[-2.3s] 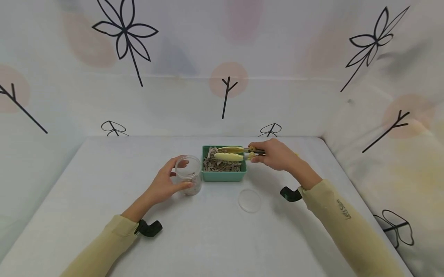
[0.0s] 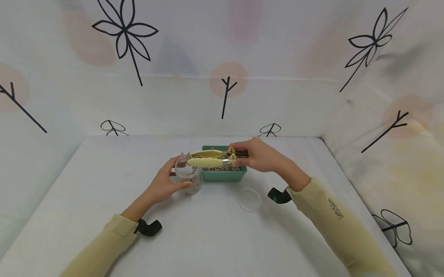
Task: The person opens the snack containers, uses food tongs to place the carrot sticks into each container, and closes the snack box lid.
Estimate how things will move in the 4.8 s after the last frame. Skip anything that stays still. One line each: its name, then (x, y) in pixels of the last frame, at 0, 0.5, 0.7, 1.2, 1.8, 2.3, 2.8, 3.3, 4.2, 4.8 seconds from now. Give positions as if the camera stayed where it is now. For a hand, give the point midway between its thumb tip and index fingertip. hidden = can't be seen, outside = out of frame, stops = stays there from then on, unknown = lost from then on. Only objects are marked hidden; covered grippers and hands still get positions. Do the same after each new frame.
yellow food tongs: (223, 158) (221, 157) (219, 155) (218, 156) (235, 152) (240, 157) (238, 158) (234, 159) (232, 162) (236, 157)
bunch of brown shredded strips: (185, 159) (184, 162) (184, 163) (187, 171) hidden hidden hidden hidden hidden hidden
right hand: (235, 159) (235, 161) (233, 159) (230, 159) (247, 151) (252, 155) (248, 157) (243, 157) (243, 162) (248, 156)

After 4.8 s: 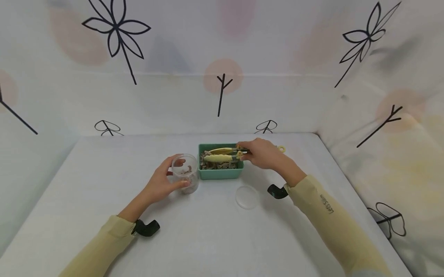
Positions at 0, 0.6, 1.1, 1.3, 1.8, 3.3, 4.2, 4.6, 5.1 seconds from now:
yellow food tongs: (233, 155) (236, 148) (238, 143) (234, 141) (215, 151) (220, 154) (238, 157) (236, 157) (230, 156)
bunch of brown shredded strips: (206, 155) (208, 146) (207, 141) (201, 139) (181, 150) (185, 168) hidden hidden hidden
right hand: (245, 154) (248, 149) (252, 144) (248, 142) (228, 151) (232, 153) (248, 154) (246, 156) (237, 155)

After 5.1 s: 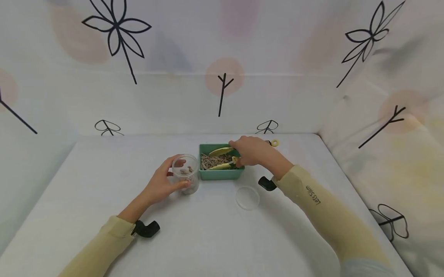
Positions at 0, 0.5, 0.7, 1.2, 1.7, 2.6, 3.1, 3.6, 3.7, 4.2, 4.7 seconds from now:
yellow food tongs: (230, 157) (230, 158) (230, 158) (237, 153) (238, 150) (240, 143) (229, 144) (215, 156) stops
bunch of brown shredded strips: hidden (206, 159) (205, 158) (208, 155) (208, 149) (205, 141) (192, 141) (178, 156) (177, 159) (179, 162) (180, 163)
right hand: (238, 156) (238, 155) (239, 155) (247, 153) (248, 152) (250, 146) (239, 147) (225, 158) stops

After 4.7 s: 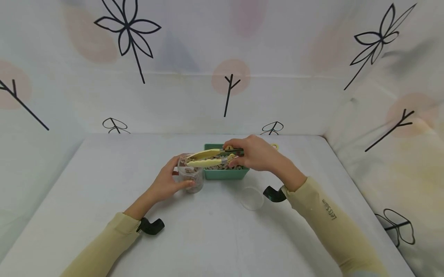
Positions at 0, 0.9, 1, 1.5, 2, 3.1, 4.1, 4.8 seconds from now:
yellow food tongs: (222, 157) (239, 149) (242, 150) (243, 156) (239, 157) (237, 157) (234, 159) (237, 156)
right hand: (232, 159) (250, 149) (253, 150) (252, 155) (247, 155) (246, 156) (242, 158) (246, 155)

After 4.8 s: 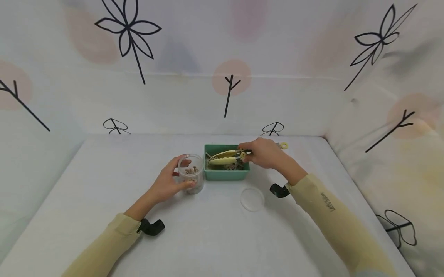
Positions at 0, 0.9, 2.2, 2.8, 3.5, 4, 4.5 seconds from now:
yellow food tongs: (237, 157) (243, 148) (221, 152) (218, 156) (226, 152) (247, 154) (246, 157)
bunch of brown shredded strips: (210, 160) (212, 150) (186, 158) (186, 162) hidden hidden hidden
right hand: (247, 156) (254, 148) (232, 151) (230, 158) (237, 151) (258, 152) (255, 155)

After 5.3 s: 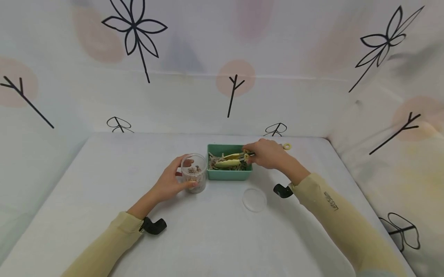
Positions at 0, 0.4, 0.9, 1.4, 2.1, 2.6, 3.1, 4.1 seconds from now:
yellow food tongs: (241, 158) (245, 157) (250, 153) (249, 152) (245, 149) (229, 149) (221, 156) (229, 153)
bunch of brown shredded strips: (216, 162) (218, 160) (222, 155) (220, 154) (213, 150) (196, 152) (189, 160) hidden
right hand: (250, 159) (256, 156) (262, 153) (261, 153) (257, 149) (240, 149) (232, 155) (241, 151)

